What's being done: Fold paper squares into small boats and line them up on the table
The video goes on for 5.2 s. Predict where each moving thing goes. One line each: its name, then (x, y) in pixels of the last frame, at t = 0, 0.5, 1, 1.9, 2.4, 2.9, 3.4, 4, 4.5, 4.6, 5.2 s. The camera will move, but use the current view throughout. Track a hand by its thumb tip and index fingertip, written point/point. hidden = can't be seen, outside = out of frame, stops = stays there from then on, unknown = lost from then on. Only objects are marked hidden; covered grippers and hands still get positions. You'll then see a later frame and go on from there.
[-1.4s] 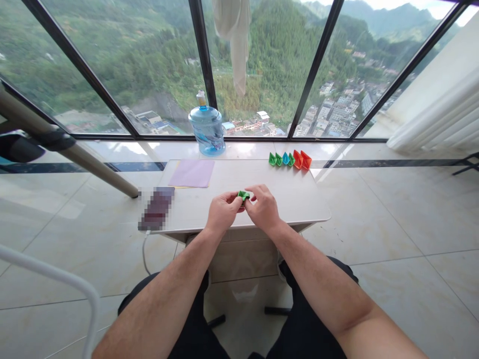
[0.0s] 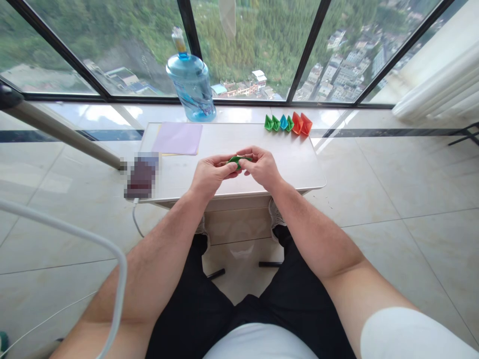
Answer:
left hand: (241, 164)/(238, 157) (237, 164)/(230, 152) (235, 154)/(230, 161) (236, 158)/(233, 156) (231, 154)/(232, 155) (233, 154)/(237, 159) (237, 157)/(238, 155) (240, 164)/(235, 156) (238, 162)/(232, 156) (237, 161)/(231, 156) (234, 159)/(230, 158)
right hand: (239, 161)/(238, 155) (234, 153)/(239, 161) (233, 161)/(236, 166) (236, 158)/(236, 162) (231, 162)/(234, 168) (231, 163)/(232, 169) (230, 164)/(232, 165) (237, 162)/(237, 154) (238, 160)/(238, 158) (238, 159)/(239, 157) (236, 161)/(237, 162)

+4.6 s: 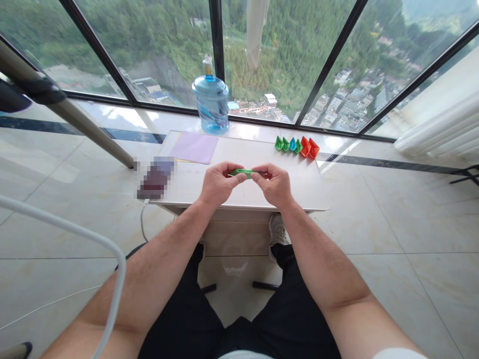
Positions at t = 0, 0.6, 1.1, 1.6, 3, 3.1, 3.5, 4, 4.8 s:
left hand: (250, 175)/(244, 170) (248, 174)/(244, 172) (245, 174)/(243, 174) (243, 174)/(245, 177) (254, 177)/(251, 173) (252, 175)/(248, 172) (247, 172)/(245, 170) (245, 169)/(242, 168) (240, 166)/(239, 164)
right hand: (251, 174)/(251, 171) (249, 175)/(249, 176) (249, 176)/(250, 180) (247, 178)/(248, 182) (249, 177)/(247, 185) (247, 177)/(245, 183) (249, 178)/(248, 184) (248, 177)/(247, 182) (249, 182)/(246, 188)

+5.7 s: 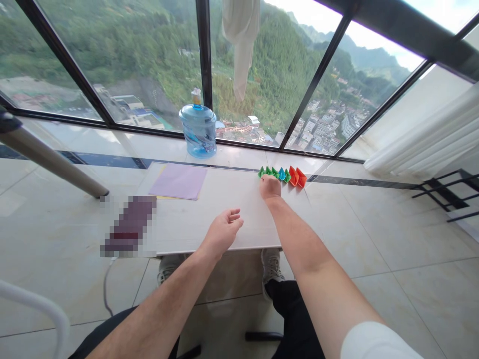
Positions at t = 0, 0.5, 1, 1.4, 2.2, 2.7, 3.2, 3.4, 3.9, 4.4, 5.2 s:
left hand: (243, 220)/(242, 211) (243, 220)/(241, 212) (244, 221)/(242, 212) (245, 221)/(243, 213) (246, 222)/(243, 213) (246, 222)/(243, 213) (246, 222)/(243, 213) (246, 222)/(243, 213) (246, 221)/(244, 213) (240, 216)/(239, 208) (204, 211)/(199, 201)
right hand: (264, 179)/(262, 182) (265, 179)/(262, 181) (264, 180)/(262, 181) (264, 180)/(262, 182) (263, 180)/(262, 181) (262, 180)/(261, 180) (264, 180)/(261, 181) (265, 181)/(261, 181) (263, 180)/(260, 181) (250, 186)/(251, 189) (201, 178)/(205, 171)

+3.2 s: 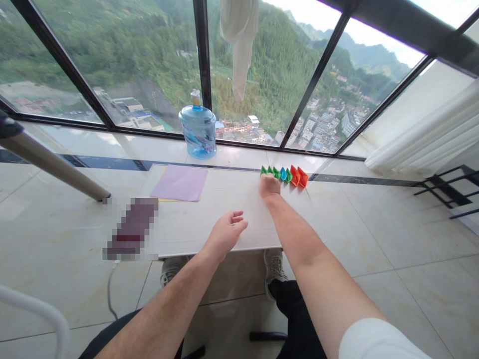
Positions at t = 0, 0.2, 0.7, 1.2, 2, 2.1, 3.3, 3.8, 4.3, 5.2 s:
left hand: (247, 222)/(244, 213) (248, 222)/(245, 213) (247, 222)/(245, 213) (242, 217)/(240, 209) (206, 212)/(201, 202) (206, 212)/(201, 202) stops
right hand: (265, 180)/(262, 181) (265, 181)/(262, 181) (264, 180)/(261, 181) (251, 186)/(252, 189) (202, 179)/(206, 172) (202, 179)/(206, 173) (200, 180)/(207, 174) (202, 182)/(203, 174) (202, 184)/(202, 175) (200, 181)/(194, 168)

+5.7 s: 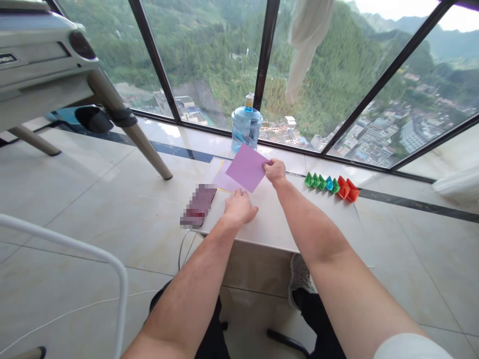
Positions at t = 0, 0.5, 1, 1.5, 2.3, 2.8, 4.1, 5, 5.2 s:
purple paper square: (247, 168) (287, 216) (290, 209) (289, 201) (298, 201) (297, 203) (299, 227) (295, 225) (293, 226)
left hand: (255, 206)/(246, 193) (278, 204)/(271, 206) (279, 206)/(271, 206) (278, 205)/(270, 202) (283, 200)/(273, 199) (282, 199)/(273, 194) (290, 212)/(288, 210) (296, 201)/(286, 203) (290, 198)/(282, 203)
right hand: (263, 164)/(264, 167) (304, 208)/(308, 209) (303, 213)/(304, 217) (310, 223)/(308, 199) (310, 211)/(308, 211) (311, 211)/(312, 215) (298, 215)/(297, 209) (302, 205)/(303, 212) (301, 206)/(302, 214)

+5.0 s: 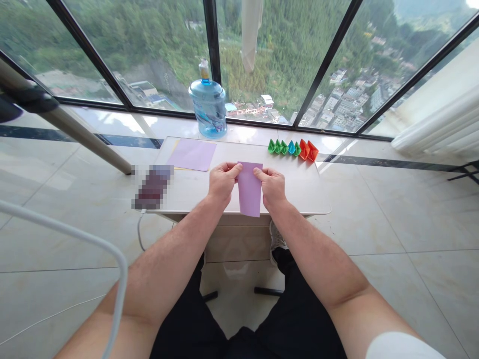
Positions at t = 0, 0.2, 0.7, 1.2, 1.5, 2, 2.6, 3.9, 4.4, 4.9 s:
purple paper square: (250, 188) (248, 190) (247, 192) (246, 201) (244, 201) (247, 192) (262, 179) (251, 188) stops
left hand: (246, 164)/(239, 169) (240, 162)/(234, 170) (250, 172)/(243, 178) (255, 177)/(250, 185) (254, 176)/(248, 185) (245, 183)/(239, 188) (219, 174)/(217, 179) (245, 193)/(250, 184) stops
right hand: (253, 168)/(257, 175) (251, 169)/(256, 177) (253, 170)/(255, 171) (253, 174)/(256, 179) (252, 173)/(254, 178) (259, 171)/(261, 175) (273, 164)/(275, 167) (255, 182)/(254, 179) (256, 189)/(250, 187) (255, 193)/(249, 192)

